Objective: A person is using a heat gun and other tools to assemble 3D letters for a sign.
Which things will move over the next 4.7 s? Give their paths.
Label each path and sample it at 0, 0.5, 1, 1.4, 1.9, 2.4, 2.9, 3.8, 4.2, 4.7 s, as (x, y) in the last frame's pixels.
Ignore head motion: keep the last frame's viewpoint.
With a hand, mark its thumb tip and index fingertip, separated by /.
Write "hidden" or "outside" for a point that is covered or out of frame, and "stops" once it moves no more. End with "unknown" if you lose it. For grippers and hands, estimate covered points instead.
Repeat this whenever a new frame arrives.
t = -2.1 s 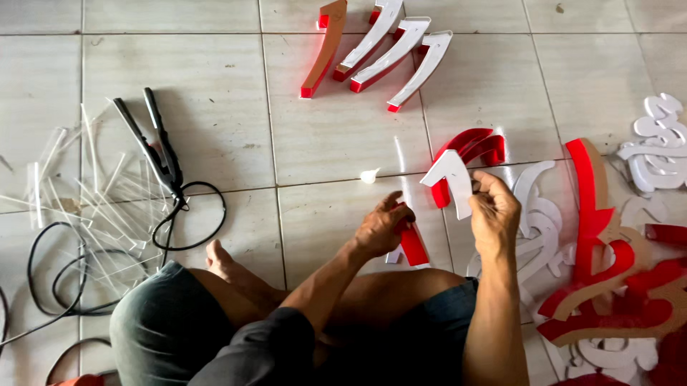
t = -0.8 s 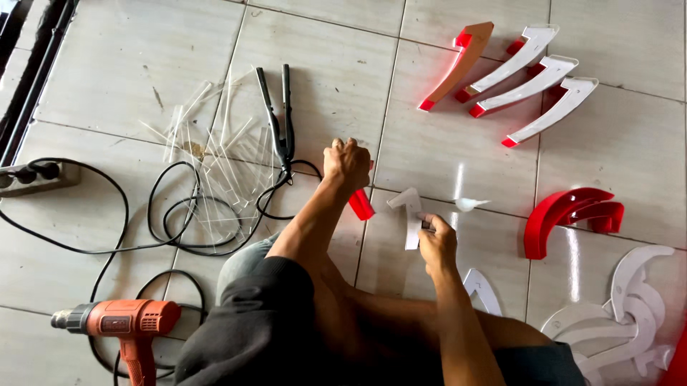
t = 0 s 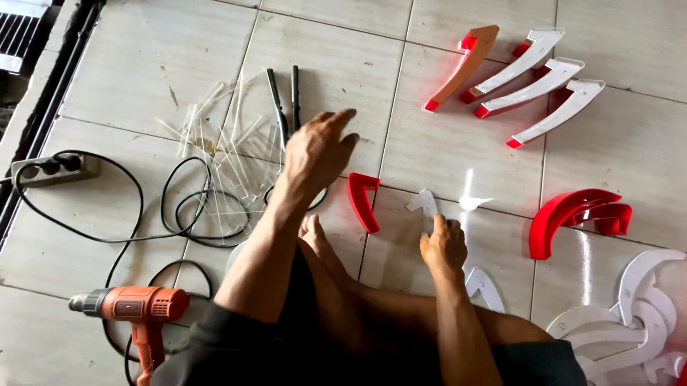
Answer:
red 7-shaped letter shell: (360, 199) (346, 205) (340, 186) (328, 178) (327, 173) (336, 166) stops
white 7-shaped flat letter piece: (427, 207) (428, 216) (428, 216) (428, 216) (428, 216) (461, 246) stops
thin clear plastic strip: hidden hidden hidden (225, 139) (240, 136) hidden hidden hidden hidden hidden
left hand: (354, 137)/(354, 113) (220, 245)/(215, 228) (223, 182)/(216, 176) (223, 162)/(237, 157) (243, 145)/(238, 140) (381, 184)/(394, 169) (420, 210)/(417, 212) (195, 275)/(188, 257) (197, 224)/(172, 204) (168, 343)/(147, 330)
right hand: (425, 237)/(434, 221) (358, 245)/(356, 217) (348, 225)/(352, 217) (329, 225)/(331, 193) (326, 218)/(323, 185) (457, 286)/(454, 261) (478, 240)/(485, 250) (413, 248)/(412, 217) (412, 249)/(412, 220) (424, 243)/(419, 218)

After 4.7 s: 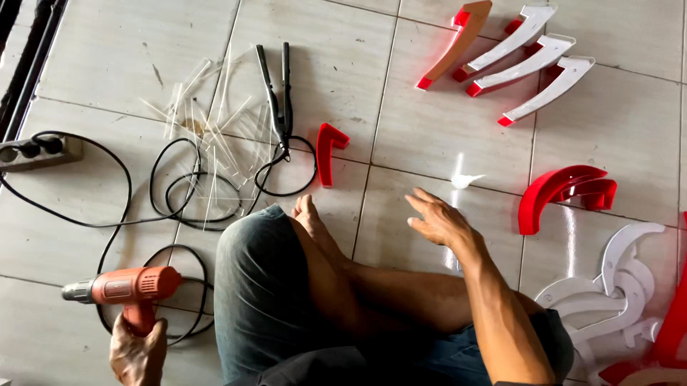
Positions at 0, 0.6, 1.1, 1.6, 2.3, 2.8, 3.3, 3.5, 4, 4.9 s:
orange heat gun: (130, 286) (337, 137) (391, 170) (416, 170) (418, 163) (416, 155) stops
left hand: (159, 324)/(137, 313) (304, 187)/(302, 138) (363, 191)/(349, 176) (386, 194)/(373, 183) (389, 192)/(376, 184) (384, 184)/(372, 178) stops
right hand: (413, 220)/(409, 196) (417, 196)/(409, 185) (420, 185)/(415, 179) (466, 220)/(471, 200) (447, 222)/(447, 198) stops

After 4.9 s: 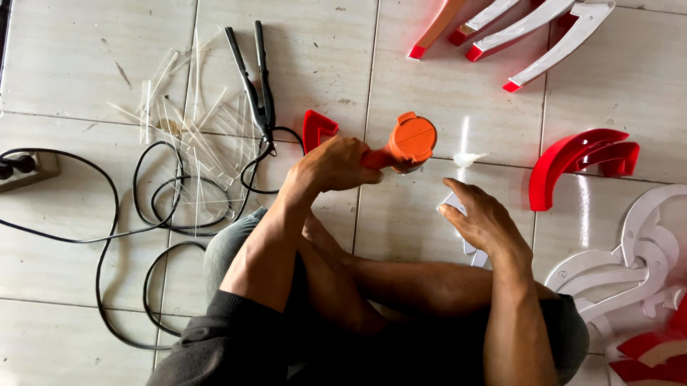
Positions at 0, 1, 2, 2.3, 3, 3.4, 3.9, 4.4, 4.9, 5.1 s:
orange heat gun: (411, 142) (412, 143) (415, 145) (417, 146) (418, 156) (415, 156) (408, 144) (412, 150) (409, 144) (409, 144)
left hand: (375, 180)/(366, 169) (377, 181)/(366, 168) (382, 183)/(370, 172) (381, 185)/(371, 172) (376, 184)/(366, 183) (372, 181)/(366, 179) (375, 181)/(360, 173) stops
right hand: (448, 207)/(445, 182) (448, 207)/(444, 181) (447, 207)/(444, 181) (448, 207)/(444, 182) (442, 210)/(446, 182) (434, 207)/(436, 179) (445, 206)/(446, 182) stops

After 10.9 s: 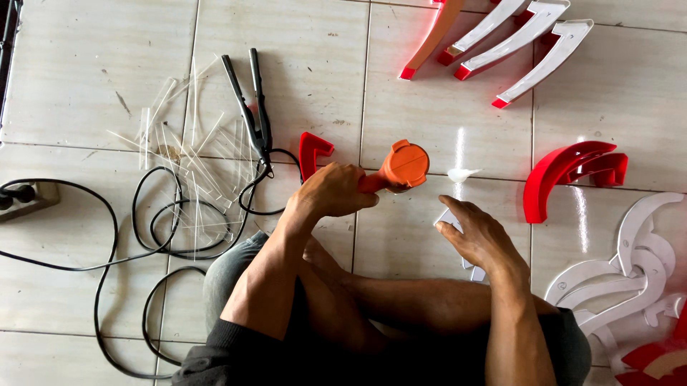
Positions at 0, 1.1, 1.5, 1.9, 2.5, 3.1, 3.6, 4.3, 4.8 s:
red 7-shaped letter shell: (308, 152) (308, 152) (308, 152) (308, 152) (308, 152) (308, 152) (308, 152) (339, 188) (340, 188)
orange heat gun: (404, 166) (405, 166) (409, 168) (410, 171) (402, 180) (407, 181) (229, 121) (117, 300) (126, 295)
left hand: (375, 203)/(360, 193) (376, 203)/(362, 195) (392, 197)/(364, 201) (385, 193)/(367, 200) (380, 206)/(368, 205) (389, 209)/(377, 202) (237, 205)/(229, 211) (152, 318)/(116, 323) (150, 275)/(118, 258)
right hand: (446, 223)/(440, 197) (446, 224)/(440, 197) (446, 223)/(440, 197) (448, 223)/(441, 196) (448, 224)/(445, 199) (450, 225)/(446, 199) (427, 223)/(422, 202) (346, 231)/(322, 213) (411, 190)/(412, 179)

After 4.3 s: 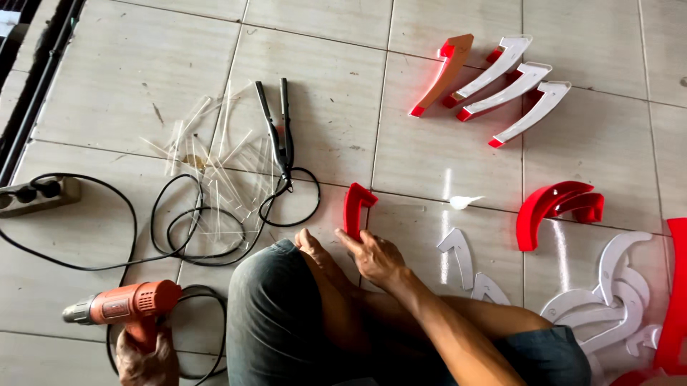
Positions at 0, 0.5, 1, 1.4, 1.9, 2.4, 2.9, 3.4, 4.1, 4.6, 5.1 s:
red 7-shaped letter shell: (353, 209) (353, 210) (360, 213) (359, 212) (360, 204) (358, 204) (360, 204) (366, 202) (366, 202) (360, 212) (364, 212)
orange heat gun: (131, 302) (147, 295) stops
thin clear plastic strip: hidden (420, 208) (403, 206) (374, 201) (376, 204) (374, 201) (374, 199) (381, 198) stops
left hand: (166, 322)/(129, 325) (196, 267)/(174, 248) (352, 211)/(355, 212) (349, 209)/(349, 210) (345, 205)/(349, 201) (343, 203)/(349, 199) (345, 202)/(349, 197) (353, 204)/(359, 198) (354, 202)/(357, 201) (354, 197)/(356, 187) (360, 197)/(364, 187)
right hand: (360, 248)/(339, 230) (419, 215)/(420, 205) (401, 207)/(402, 205) (374, 199)/(372, 196) (370, 206)/(372, 201) (367, 203)/(367, 198) (370, 203)/(373, 198) (376, 201)/(377, 197) (375, 206)/(374, 198) (378, 201)/(375, 197) (379, 200)/(379, 198)

